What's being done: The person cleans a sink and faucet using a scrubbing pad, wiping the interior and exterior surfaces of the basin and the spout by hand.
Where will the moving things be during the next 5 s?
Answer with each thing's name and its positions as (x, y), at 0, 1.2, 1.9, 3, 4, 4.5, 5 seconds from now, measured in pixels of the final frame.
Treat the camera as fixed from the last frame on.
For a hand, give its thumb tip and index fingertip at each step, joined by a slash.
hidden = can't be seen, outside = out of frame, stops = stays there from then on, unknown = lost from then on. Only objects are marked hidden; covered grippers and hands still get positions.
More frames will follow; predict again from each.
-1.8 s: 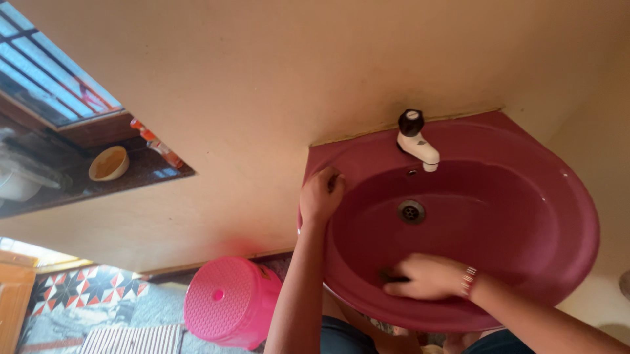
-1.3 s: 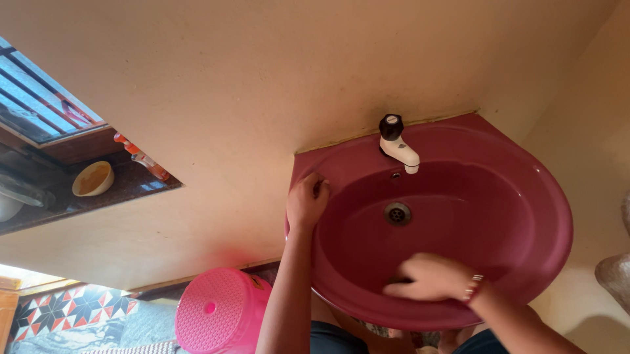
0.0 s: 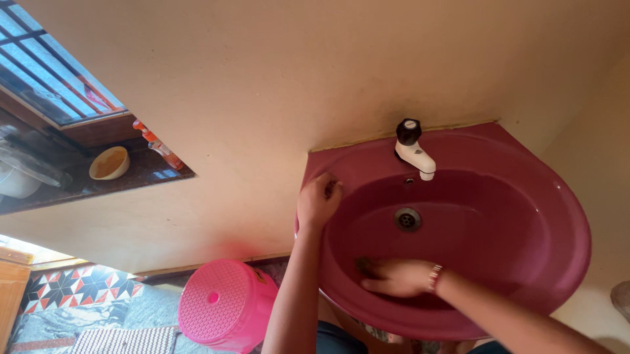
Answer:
green scrubbing pad: (366, 266) (343, 280) (327, 176) (362, 156) (351, 298) (445, 300) (383, 306)
left hand: (340, 183)/(336, 182) (324, 176)/(330, 181) (273, 179)/(298, 178) (286, 175)/(305, 176) (304, 168)/(313, 174) (328, 180)/(321, 183) (328, 182)/(324, 185)
right hand: (366, 285)/(364, 260) (368, 322)/(348, 286) (326, 210)/(331, 178) (344, 193)/(364, 154) (366, 329)/(362, 305) (449, 310)/(448, 304) (391, 316)/(384, 298)

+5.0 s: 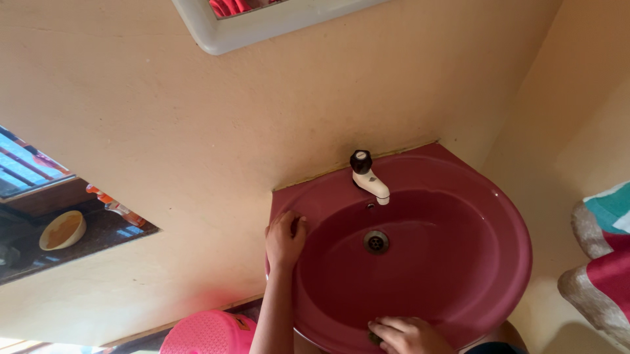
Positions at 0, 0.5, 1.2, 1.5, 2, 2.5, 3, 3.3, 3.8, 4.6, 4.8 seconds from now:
green scrubbing pad: (375, 335) (471, 296) (454, 312) (439, 324) (472, 304) (387, 332) (397, 338) (352, 327) (394, 326) (498, 216) (478, 193)
right hand: (385, 345)/(375, 326) (474, 306)/(467, 292) (457, 322)/(449, 304) (450, 333)/(443, 314) (478, 320)/(469, 299) (395, 345)/(394, 334) (399, 345)/(387, 324) (361, 339)/(348, 327) (402, 328)/(394, 324) (502, 222)/(500, 216) (482, 196)/(477, 192)

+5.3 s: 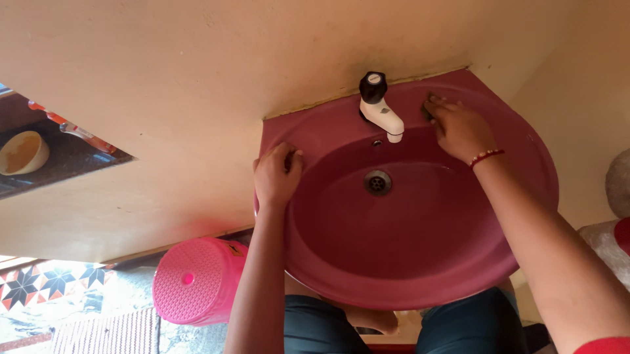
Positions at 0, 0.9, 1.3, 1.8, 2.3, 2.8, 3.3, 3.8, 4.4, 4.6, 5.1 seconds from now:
green scrubbing pad: (427, 110) (466, 80) (503, 113) (539, 207) (419, 294) (329, 301) (380, 284) (311, 259) (304, 155) (301, 154) (285, 144)
left hand: (298, 152)/(294, 154) (297, 154)/(294, 154) (300, 155)/(296, 154) (296, 154)/(292, 154) (292, 152)/(288, 153) (282, 146)/(281, 151) (285, 149)/(282, 152) (283, 148)/(279, 149) (258, 143)/(265, 143) (268, 144)/(263, 139) (267, 144)/(264, 141)
right hand: (439, 122)/(429, 103) (440, 96)/(468, 78) (477, 130)/(509, 109) (517, 219)/(546, 197) (424, 306)/(423, 280) (340, 315)/(325, 287) (388, 287)/(375, 266) (326, 277)/(309, 268) (319, 161)/(301, 155) (318, 165)/(299, 158) (294, 171)/(284, 143)

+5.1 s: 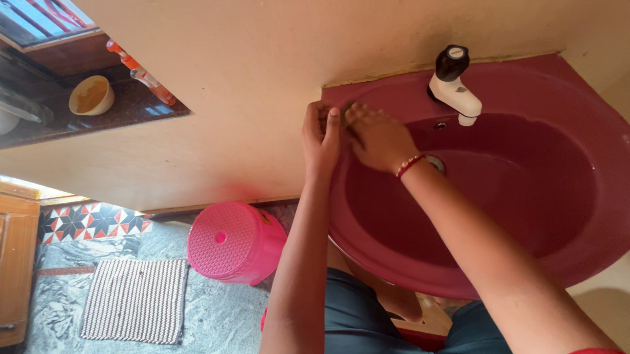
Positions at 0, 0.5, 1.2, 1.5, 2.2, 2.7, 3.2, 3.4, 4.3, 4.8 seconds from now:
green scrubbing pad: (348, 114) (345, 103) (341, 89) (339, 83) (341, 143) (368, 237) (494, 258) (489, 259) outside (583, 224)
left hand: (335, 109)/(330, 108) (333, 110)/(332, 120) (306, 113)/(326, 127) (309, 108)/(325, 125) (317, 111)/(313, 96) (336, 108)/(331, 99) (345, 110)/(345, 113) (350, 110)/(349, 113) (360, 114)/(356, 119) (363, 116)/(359, 119)
right hand: (353, 144)/(347, 114) (339, 120)/(337, 96) (326, 111)/(333, 83) (332, 105)/(342, 80) (354, 156)/(338, 145) (369, 258)/(365, 242) (492, 268)/(492, 257) (497, 274)/(497, 262) outside (590, 239)/(587, 223)

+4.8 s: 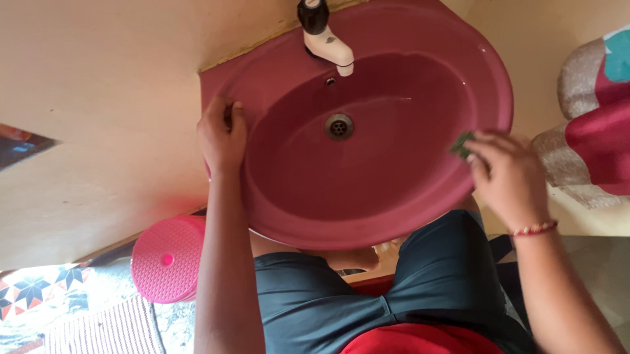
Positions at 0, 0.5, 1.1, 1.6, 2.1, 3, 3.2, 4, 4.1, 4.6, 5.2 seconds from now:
green scrubbing pad: (464, 147) (392, 206) (394, 195) (352, 210) (348, 209) (340, 199) (351, 197) (366, 200) (340, 210) (374, 199) (345, 213)
left hand: (236, 104)/(234, 109) (237, 104)/(234, 109) (239, 104)/(235, 111) (240, 103)/(237, 110) (243, 103)/(239, 109) (426, 264)/(412, 213) (420, 262)/(409, 214) (245, 117)/(240, 117) (249, 115)/(243, 116) (247, 116)/(242, 119) (254, 118)/(249, 121)
right hand: (471, 158)/(466, 145) (392, 202)/(396, 202) (383, 211)/(395, 197) (353, 237)/(358, 203) (357, 243)/(354, 207) (361, 227)/(351, 203) (366, 224)/(359, 199) (359, 226)/(373, 194) (343, 240)/(348, 202) (360, 214)/(377, 196) (340, 233)/(345, 208)

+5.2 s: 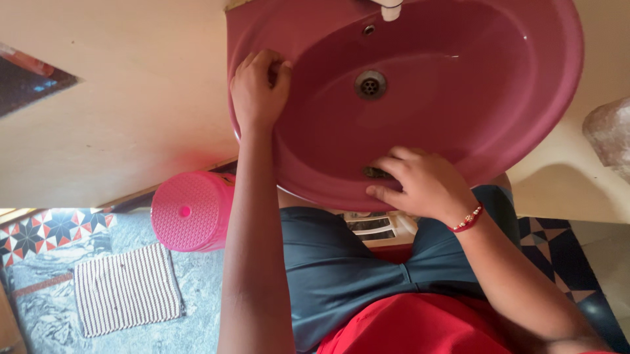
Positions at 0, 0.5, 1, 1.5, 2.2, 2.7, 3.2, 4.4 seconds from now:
green scrubbing pad: (376, 172) (373, 172) (376, 174) (375, 172) (370, 168) (373, 169) (369, 170) (360, 172)
right hand: (369, 191)/(376, 167) (369, 192)/(377, 166) (371, 195)/(380, 168) (370, 192)/(377, 164) (369, 190)/(373, 165) (368, 179)/(385, 168) (371, 184)/(381, 171) (361, 204)/(363, 168)

